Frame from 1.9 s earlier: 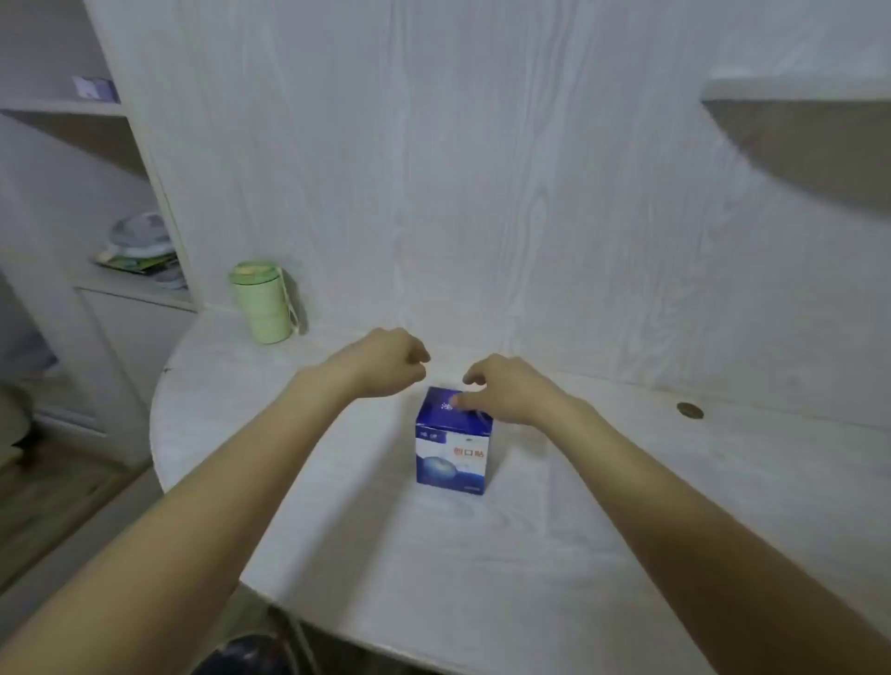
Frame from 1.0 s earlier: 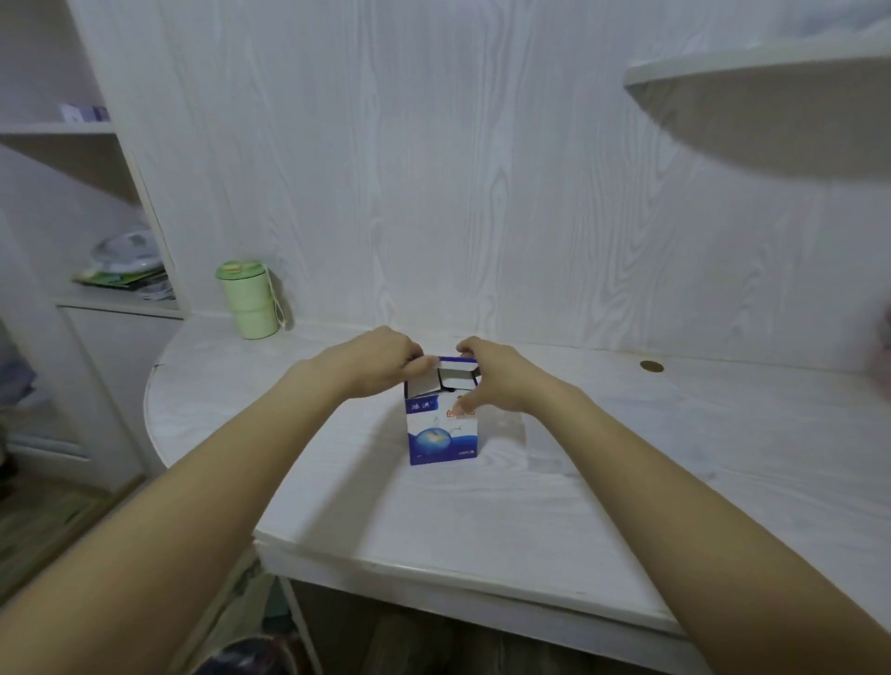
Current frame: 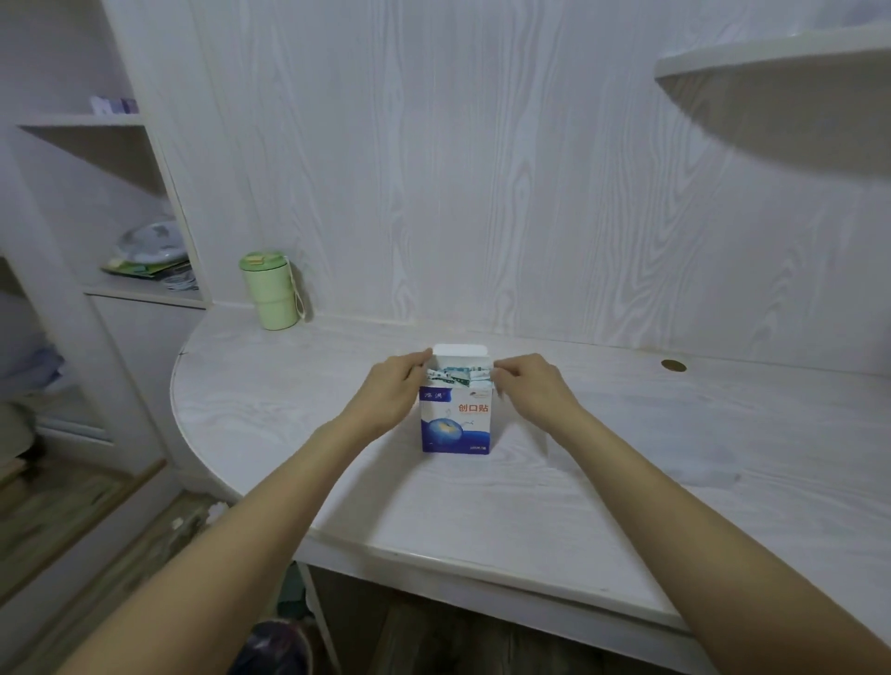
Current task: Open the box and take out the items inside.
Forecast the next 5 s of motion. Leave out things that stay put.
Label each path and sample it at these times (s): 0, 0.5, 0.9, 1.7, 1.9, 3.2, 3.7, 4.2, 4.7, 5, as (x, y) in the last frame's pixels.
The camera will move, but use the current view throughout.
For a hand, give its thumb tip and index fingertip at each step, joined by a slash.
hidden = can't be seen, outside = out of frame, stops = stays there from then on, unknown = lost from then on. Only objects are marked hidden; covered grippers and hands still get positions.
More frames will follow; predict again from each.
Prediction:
transparent plastic storage box: (640, 437) (640, 437) (629, 438) (635, 438) (632, 437) (626, 453) (627, 464) stops
left hand: (421, 364)/(431, 349) (476, 348)/(475, 313) (602, 476)/(585, 418) (602, 469)/(593, 453) (608, 464)/(585, 446) (626, 420)/(611, 388) (606, 363)/(617, 343) (436, 360)/(445, 362) (425, 362)/(441, 358) (427, 362)/(448, 364)
right hand: (500, 372)/(505, 394) (568, 354)/(580, 331) (672, 481)/(675, 414) (702, 463)/(677, 426) (688, 471)/(675, 426) (717, 475)/(700, 413) (661, 410)/(635, 379) (478, 353)/(473, 359) (473, 351)/(464, 362) (455, 345)/(458, 346)

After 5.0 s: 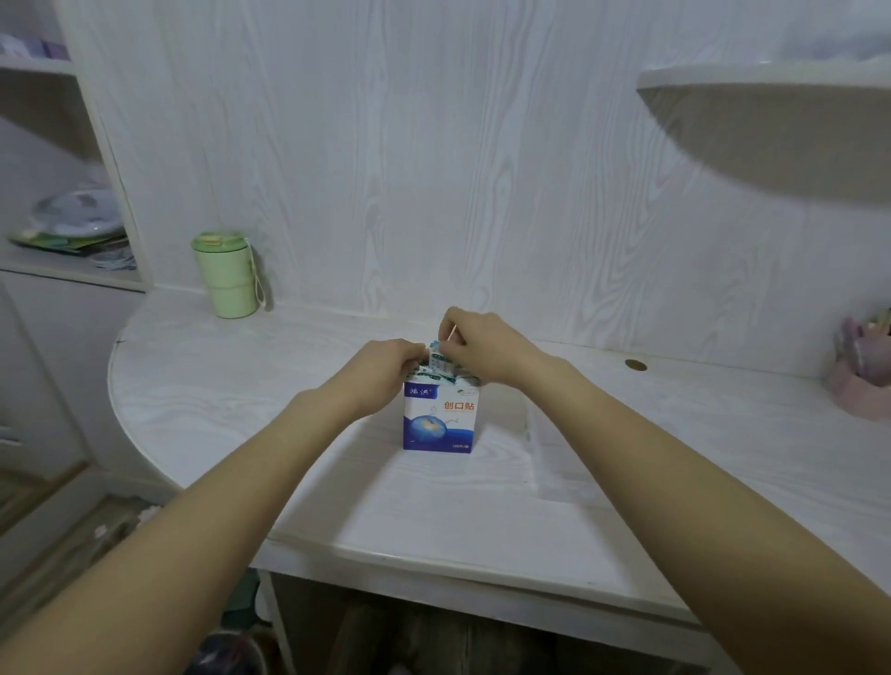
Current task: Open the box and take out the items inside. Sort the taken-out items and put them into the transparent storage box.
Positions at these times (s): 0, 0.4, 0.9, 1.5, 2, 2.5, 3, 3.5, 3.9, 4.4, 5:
bunch of wrapped bandages: (441, 358) (441, 358) (451, 343) (577, 328) (601, 393) (536, 371) (539, 373) (556, 384) (558, 390) (527, 371) (537, 380)
single wrapped bandage: hidden hidden hidden hidden hidden (609, 418) (579, 471) (581, 489) stops
single wrapped bandage: hidden hidden hidden hidden hidden hidden hidden hidden hidden (590, 428) (577, 477)
left hand: (413, 357)/(432, 359) (425, 350)/(430, 354) (446, 355)/(426, 340) (567, 338)/(556, 319) (620, 404)/(616, 406) (548, 375)/(547, 381) (551, 376)/(551, 381) (566, 388)/(566, 397) (573, 400)/(573, 402) (533, 375)/(538, 376) (543, 384)/(547, 386)
right hand: (442, 340)/(444, 340) (439, 350)/(441, 350) (450, 334)/(446, 324) (568, 329)/(563, 324) (629, 400)/(634, 394) (631, 403)/(628, 409) (589, 463)/(583, 464) (579, 465)/(566, 473) (580, 412)/(580, 394) (610, 407)/(608, 417) (587, 466)/(584, 459)

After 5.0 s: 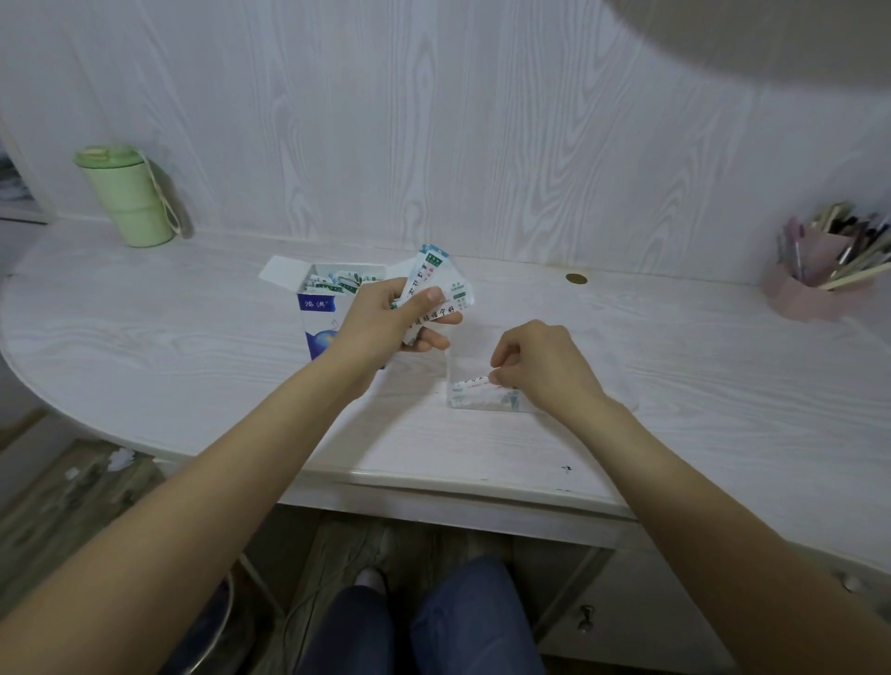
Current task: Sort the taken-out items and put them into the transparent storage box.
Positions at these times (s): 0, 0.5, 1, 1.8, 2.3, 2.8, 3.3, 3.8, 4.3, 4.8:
bunch of wrapped bandages: (433, 285) (438, 286) (431, 291) (403, 274) (415, 279) (427, 287) (416, 279) (425, 290) stops
single wrapped bandage: hidden hidden hidden (490, 365) (485, 395) (487, 401) (487, 401) (487, 401) (487, 401) hidden
single wrapped bandage: hidden hidden hidden hidden hidden (452, 311) (482, 328) (488, 387) (485, 383) (484, 392)
left hand: (438, 289)/(446, 292) (443, 291)/(451, 293) (445, 304)/(451, 295) (407, 276)/(413, 267) (421, 282)/(429, 276) (436, 293)/(445, 286) (428, 286)/(435, 283) (435, 302)/(440, 300) stops
right hand: (496, 374)/(493, 368) (492, 371)/(477, 369) (473, 316)/(470, 298) (515, 350)/(515, 354) (501, 377)/(508, 361) (474, 311)/(473, 310) (514, 307)/(513, 323) (511, 374)/(510, 370) (507, 372)/(510, 370) (487, 378)/(494, 367)

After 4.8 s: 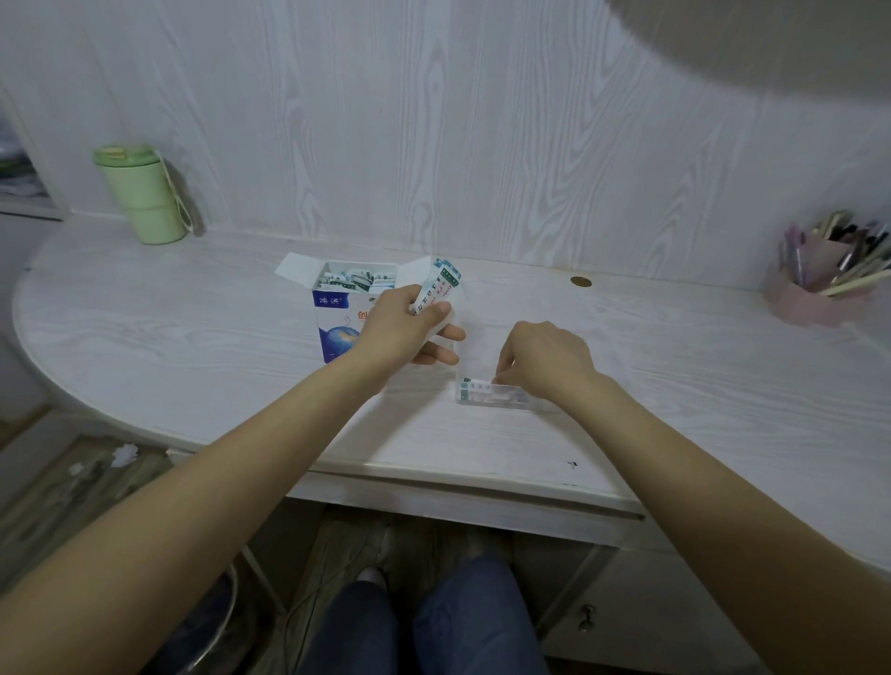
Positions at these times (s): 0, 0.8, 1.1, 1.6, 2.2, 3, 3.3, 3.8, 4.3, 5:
bunch of wrapped bandages: (436, 288) (463, 300) (458, 301) (443, 287) (511, 291) (518, 293) (518, 296) (530, 305) (548, 331) (560, 321)
single wrapped bandage: hidden hidden hidden (510, 321) (595, 382) (583, 398) (586, 400) (597, 403) stops
left hand: (445, 300)/(451, 298) (473, 308)/(479, 312) (477, 314)/(481, 312) (461, 297)/(463, 304) (524, 303)/(527, 308) (534, 303)/(535, 305) (535, 307)/(536, 311) (548, 319)/(549, 318) (564, 331)/(570, 345) (576, 306)/(587, 340)
right hand: (495, 376)/(502, 365) (510, 378)/(535, 376) (494, 314)/(494, 305) (540, 297)/(538, 305) (612, 366)/(603, 364) (575, 366)/(591, 382) (561, 367)/(599, 403) (580, 319)/(565, 324) (582, 298)/(581, 309) (592, 297)/(574, 300)

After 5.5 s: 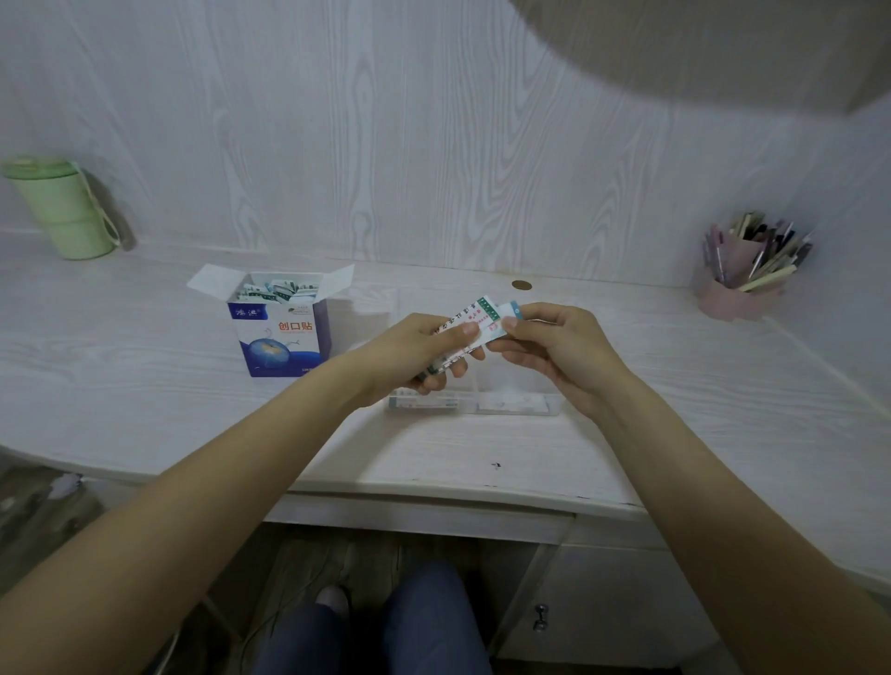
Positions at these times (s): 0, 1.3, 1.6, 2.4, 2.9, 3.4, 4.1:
bunch of wrapped bandages: (462, 331) (464, 303) (465, 304) (482, 327) (462, 329) (417, 296) (445, 297)
single wrapped bandage: (496, 322) (511, 398) (511, 402) (513, 405) (513, 405) (513, 405) hidden
single wrapped bandage: hidden hidden hidden hidden (505, 324) (529, 367) (511, 402)
left hand: (475, 320)/(483, 354) (472, 301)/(476, 324) (473, 303)/(477, 325) (495, 326)/(498, 348) (475, 325)/(483, 344) (427, 290)/(438, 308) (455, 292)/(464, 314)
right hand: (504, 322)/(498, 317) (529, 379)/(521, 377) (524, 379)/(512, 379) (516, 300)/(508, 315) (522, 311)/(520, 309) (556, 352)/(554, 353) (523, 382)/(527, 379)

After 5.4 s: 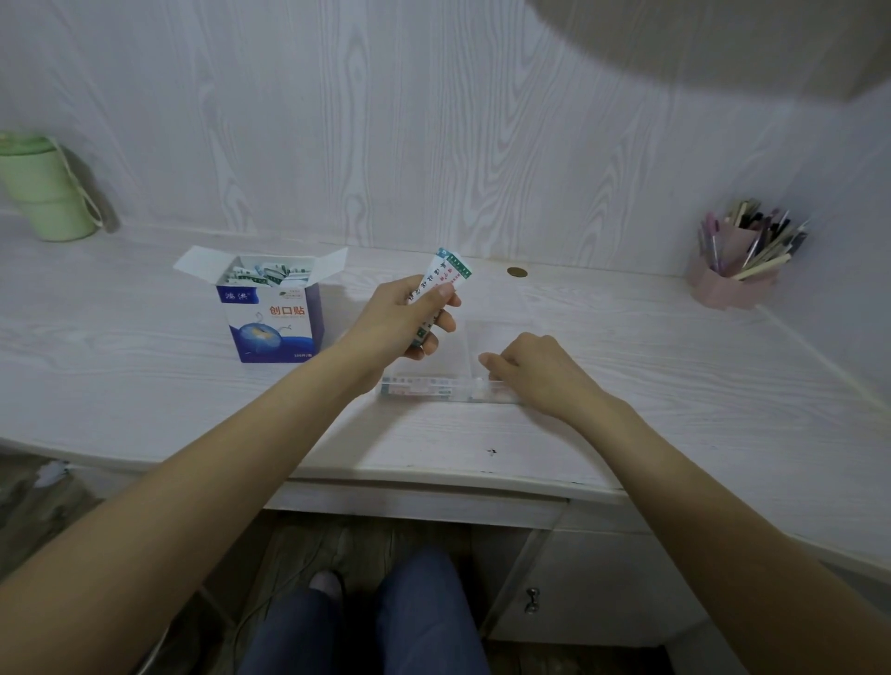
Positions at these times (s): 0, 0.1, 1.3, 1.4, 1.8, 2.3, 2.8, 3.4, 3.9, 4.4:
bunch of wrapped bandages: (437, 284) (437, 283) (370, 302) (372, 306) (361, 300) (350, 292) (358, 292) (381, 305) (392, 311) (425, 307)
single wrapped bandage: hidden hidden (387, 340) (386, 341) (415, 331) (409, 374) (405, 381) stops
left hand: (448, 278)/(458, 301) (447, 278)/(457, 301) (393, 314)/(400, 316) (395, 316)/(401, 320) (379, 307)/(388, 316) (362, 296)/(369, 306) (373, 299)/(379, 310) (401, 308)/(406, 319) (404, 306)/(409, 304) (439, 318)/(437, 297)
right hand: (483, 354)/(519, 384) (482, 352)/(514, 387) (409, 320)/(422, 280) (406, 318)/(418, 280) (434, 313)/(436, 314) (422, 355)/(430, 359) (422, 363)/(415, 367) (394, 300)/(401, 290) (417, 310)/(418, 289) (453, 309)/(455, 273)

